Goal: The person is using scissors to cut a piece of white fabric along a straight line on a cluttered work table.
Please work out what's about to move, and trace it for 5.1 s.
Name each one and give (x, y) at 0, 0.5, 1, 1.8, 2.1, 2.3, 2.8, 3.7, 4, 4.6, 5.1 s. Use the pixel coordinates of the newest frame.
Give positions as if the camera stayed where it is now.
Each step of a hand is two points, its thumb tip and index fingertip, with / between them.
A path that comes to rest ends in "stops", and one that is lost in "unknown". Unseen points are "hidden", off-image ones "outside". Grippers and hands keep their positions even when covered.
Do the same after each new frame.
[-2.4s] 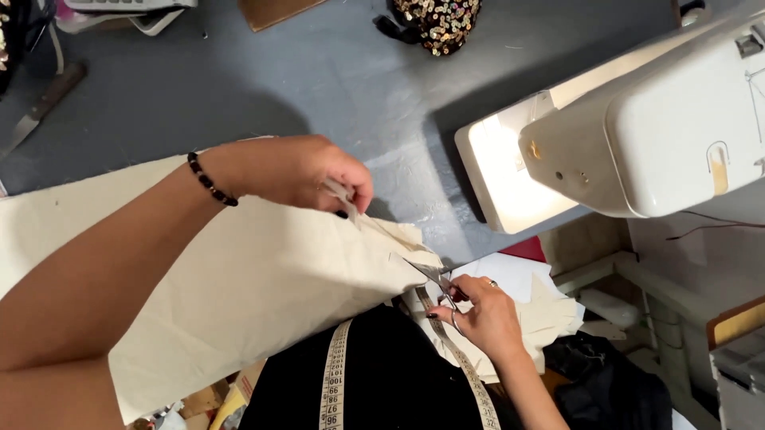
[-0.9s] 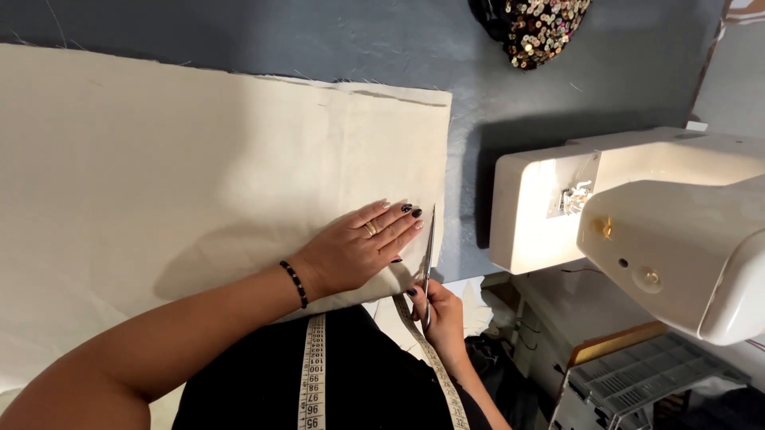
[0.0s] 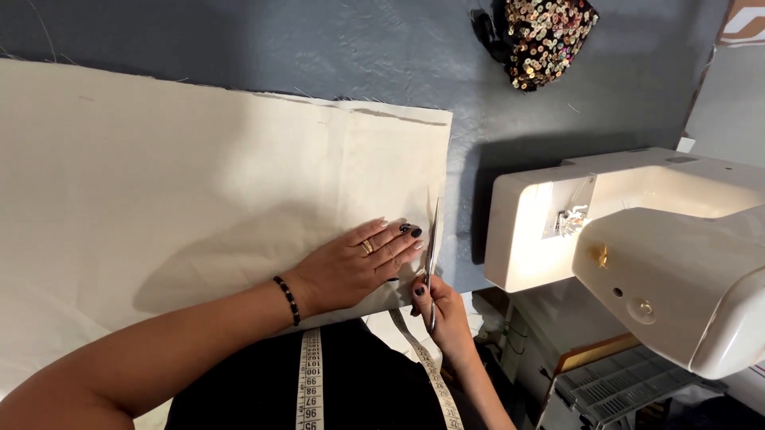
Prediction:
white fabric panel: (203, 203) (203, 203) (203, 203) (228, 235) (222, 232) (222, 232) (220, 232) (218, 233) (218, 231) (187, 265) (111, 208)
metal scissors: (430, 260) (431, 261) (433, 250) (436, 252) (434, 253) (432, 253) (440, 243) (450, 220) (455, 211) (468, 209) (446, 247)
left hand: (387, 268)/(419, 250) (387, 269)/(418, 250) (402, 241)/(428, 220) (421, 174)/(429, 135) (428, 174)/(420, 146) (428, 174)/(421, 152) (445, 174)/(419, 122) (452, 163)/(420, 151) (459, 160)/(420, 145) (405, 211)/(384, 211) (322, 237)/(323, 238)
right hand: (416, 285)/(415, 303) (416, 282)/(416, 307) (419, 272)/(418, 294) (420, 277)/(425, 292) (414, 278)/(428, 291) (412, 277)/(423, 292) (420, 266)/(437, 279) (420, 243)/(438, 251) (419, 237)/(436, 250) (441, 235)/(457, 247) (423, 264)/(435, 246)

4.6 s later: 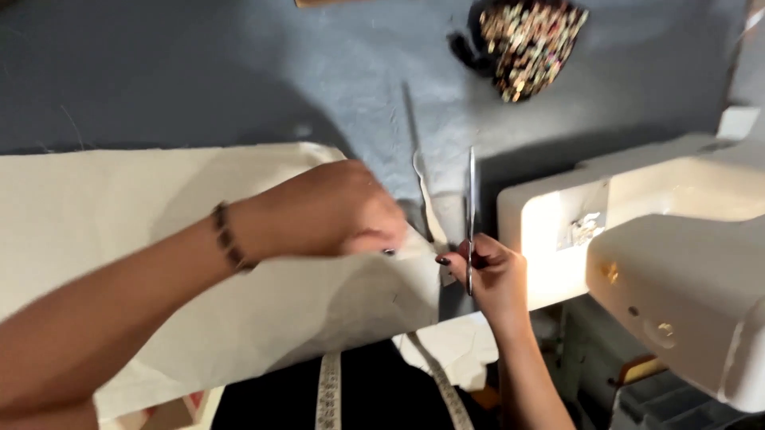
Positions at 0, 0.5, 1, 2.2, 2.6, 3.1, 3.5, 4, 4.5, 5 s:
white fabric panel: (209, 305) (146, 256) (138, 254) (185, 235) (181, 227) stops
metal scissors: (470, 227) (453, 267) (432, 259) (501, 354) (455, 335) (518, 351) (536, 403) (498, 392) (538, 388) (486, 378)
long thin fabric strip: (429, 213) (429, 213) (429, 213) hidden hidden (511, 328) (505, 334) (498, 341) (493, 346) hidden
short fabric strip: hidden hidden hidden (443, 259) (443, 259) (444, 264) (507, 350) (501, 427) hidden hidden
left hand: (393, 241)/(373, 243) (321, 272)/(321, 273) (332, 271)/(350, 257) (421, 260)/(444, 212) (416, 260)/(437, 224) (429, 273)/(468, 248) (511, 393)/(529, 406) (505, 423)/(513, 416) (396, 385)/(404, 383) (62, 409)/(42, 382)
right hand: (444, 257)/(463, 267) (433, 285)/(442, 266) (420, 285)/(428, 270) (480, 384)/(474, 373) (442, 334)/(458, 319) (498, 358)/(508, 359) (505, 408)/(512, 404) (467, 408)/(472, 405) (515, 390)/(516, 383) (475, 407)/(470, 383)

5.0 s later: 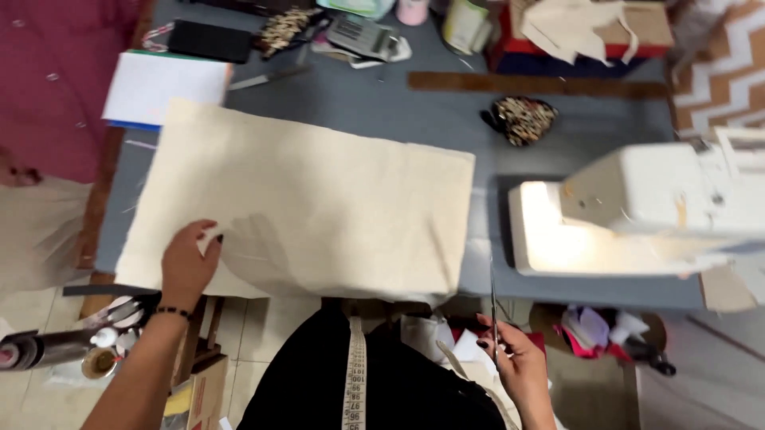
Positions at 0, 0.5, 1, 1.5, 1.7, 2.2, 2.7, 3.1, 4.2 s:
white fabric panel: (299, 205) (299, 205) (299, 205) (299, 205) (299, 205) (299, 205) (299, 205) (299, 205) (317, 219)
metal scissors: (494, 317) (409, 207) (343, 185) (343, 185) (343, 185) (343, 185) (343, 185) (354, 198) (415, 180)
left hand: (215, 242)/(215, 224) (202, 183)/(171, 159) (382, 209)/(386, 172) (401, 203)/(407, 171) (411, 191)/(414, 171) (413, 188)/(416, 172) (391, 192)/(401, 167) (344, 158)/(348, 149) (172, 175)/(160, 167)
right hand: (483, 341)/(480, 324) (411, 224)/(415, 213) (371, 232)/(374, 228) (389, 241)/(390, 204) (391, 244)/(395, 204) (375, 239)/(380, 211) (391, 234)/(384, 203) (373, 222)/(369, 196) (417, 185)/(415, 164)

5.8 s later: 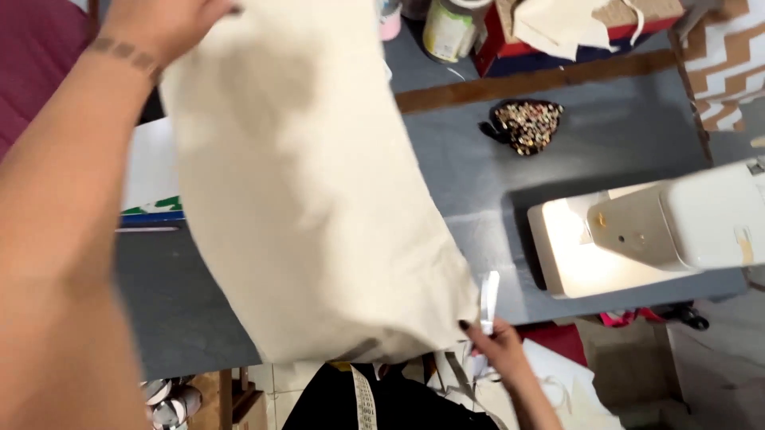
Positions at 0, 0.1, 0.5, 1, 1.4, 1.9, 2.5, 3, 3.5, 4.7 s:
white fabric panel: (317, 179) (326, 185) (340, 189) (337, 184) (341, 189) (319, 247) (315, 276) (317, 271) (316, 249) (319, 271)
metal scissors: (486, 317) (473, 322) (484, 344) (479, 329) (474, 334) (499, 390) outside (503, 429) (478, 417) (449, 407)
right hand: (464, 330)/(463, 337) (450, 333)/(448, 332) (459, 341)/(466, 331) (457, 318)/(460, 311) (453, 323)/(458, 329) (482, 382)/(474, 379) outside outside outside (435, 428)/outside

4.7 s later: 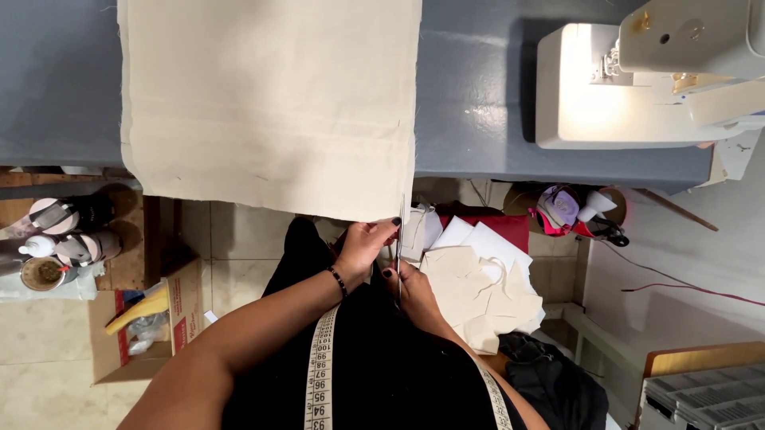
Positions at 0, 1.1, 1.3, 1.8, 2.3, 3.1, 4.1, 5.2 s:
white fabric panel: (269, 84) (273, 82) (274, 83) (273, 82) (275, 71) (279, 62) (283, 62) (287, 58)
metal scissors: (399, 253) (404, 242) (404, 242) (405, 237) (406, 227) (408, 215) (411, 211) (411, 196)
left hand: (400, 222)/(396, 224) (400, 231)/(394, 233) (395, 232)/(390, 233) (397, 237)/(394, 231) (395, 243)/(393, 235) (387, 245)/(383, 240) (381, 254)/(382, 237) (371, 266)/(379, 252)
right hand: (383, 267)/(386, 280) (389, 254)/(391, 265) (390, 256)/(391, 269) (390, 250)/(392, 262) (389, 241)/(392, 258) (393, 228)/(398, 249) (396, 222)/(403, 243) (398, 208)/(413, 229)

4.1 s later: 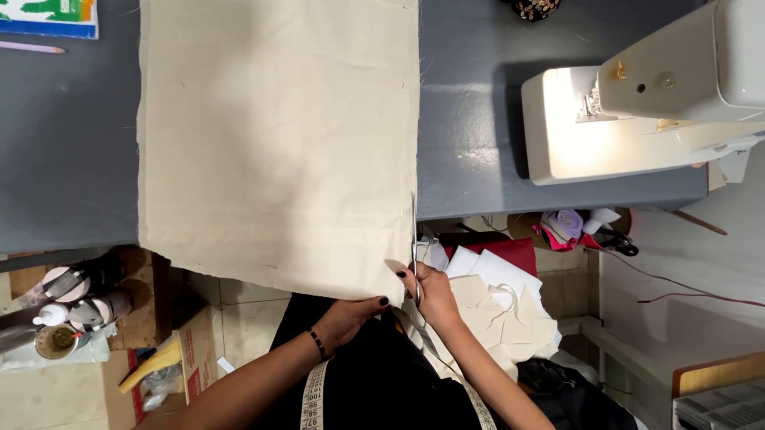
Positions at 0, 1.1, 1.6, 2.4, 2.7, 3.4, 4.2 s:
white fabric panel: (280, 125) (283, 122) (284, 117) (286, 117) (287, 113) (287, 114) (295, 80)
metal scissors: (415, 257) (414, 242) (415, 238) (414, 230) (413, 221) (413, 217) (443, 222)
left hand: (389, 301)/(388, 281) (380, 315)/(387, 298) (377, 318)/(384, 303) (368, 327)/(370, 319) (368, 323)/(374, 323) (370, 319)/(368, 325) (375, 237)/(391, 228)
right hand: (401, 270)/(409, 288) (401, 256)/(418, 274) (401, 250)/(412, 273) (398, 243)/(413, 260) (400, 235)/(415, 258) (397, 229)/(408, 249) (428, 237)/(433, 257)

